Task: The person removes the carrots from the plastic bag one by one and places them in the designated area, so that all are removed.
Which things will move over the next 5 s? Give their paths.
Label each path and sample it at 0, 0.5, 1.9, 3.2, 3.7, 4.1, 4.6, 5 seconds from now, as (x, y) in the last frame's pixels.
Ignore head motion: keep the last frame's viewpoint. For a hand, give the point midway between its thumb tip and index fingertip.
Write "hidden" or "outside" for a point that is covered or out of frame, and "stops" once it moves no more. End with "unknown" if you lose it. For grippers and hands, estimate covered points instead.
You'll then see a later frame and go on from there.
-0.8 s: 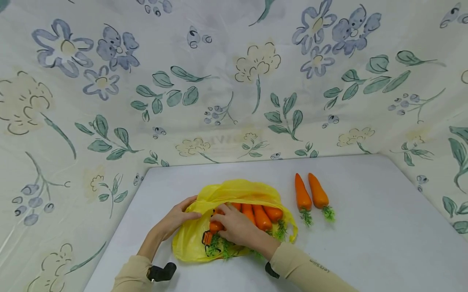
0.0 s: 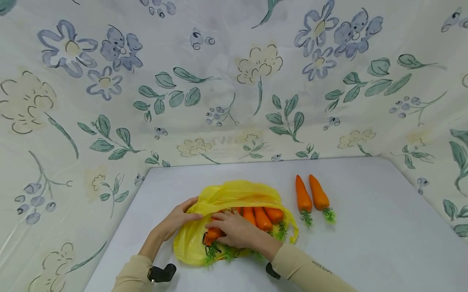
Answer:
orange toy carrot with green leaves: (214, 231) (214, 234) (217, 225) (233, 211) (266, 195) (291, 186) (319, 182) (330, 187)
right hand: (200, 232) (199, 235) (206, 228) (228, 213) (259, 199) (284, 192) (310, 186) (319, 191)

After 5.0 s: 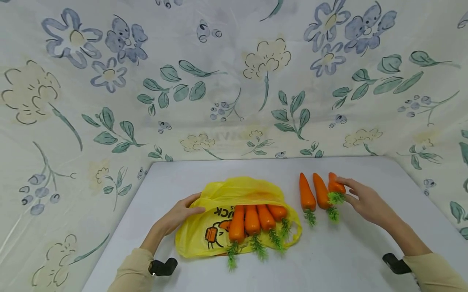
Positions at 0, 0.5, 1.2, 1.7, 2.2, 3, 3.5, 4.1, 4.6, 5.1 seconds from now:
right hand: (324, 189) (329, 202) (325, 203) (328, 202) (328, 199) (313, 195) (297, 201) (281, 206) (261, 209) (244, 216)

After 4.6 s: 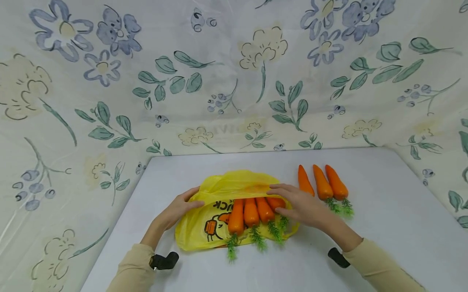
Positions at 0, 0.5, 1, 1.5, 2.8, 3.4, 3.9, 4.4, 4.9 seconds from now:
right hand: (259, 202) (243, 209) (231, 218) (225, 222) (218, 227) (219, 228) (219, 225) (218, 220) (215, 226)

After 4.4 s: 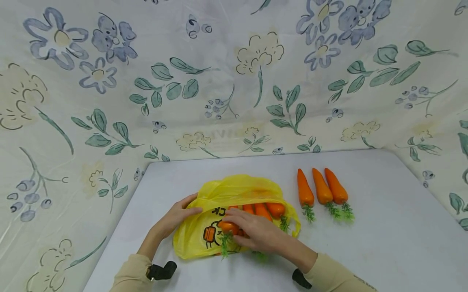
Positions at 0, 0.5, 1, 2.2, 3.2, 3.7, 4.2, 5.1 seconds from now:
orange toy carrot with green leaves: (231, 223) (228, 226) (228, 222) (254, 198) (281, 188) (299, 184) (316, 179) (339, 180)
right hand: (216, 227) (214, 233) (216, 228) (248, 212) (281, 201) (295, 197) (310, 191) (332, 189)

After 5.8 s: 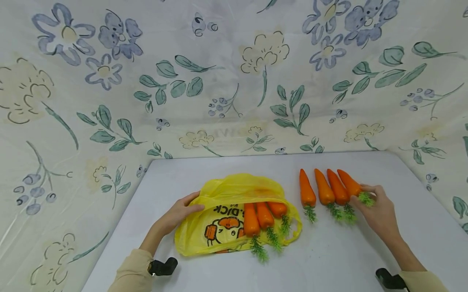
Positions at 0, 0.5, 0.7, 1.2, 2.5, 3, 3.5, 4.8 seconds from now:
right hand: (342, 192) (346, 195) (345, 196) (342, 197) (342, 192) (338, 189) (334, 189) (313, 193)

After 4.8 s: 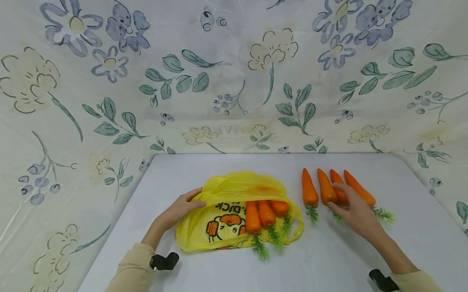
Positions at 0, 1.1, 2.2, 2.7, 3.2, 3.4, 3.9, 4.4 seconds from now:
right hand: (316, 193) (295, 199) (280, 201) (272, 205) (257, 214) (252, 218) (242, 221) (236, 222)

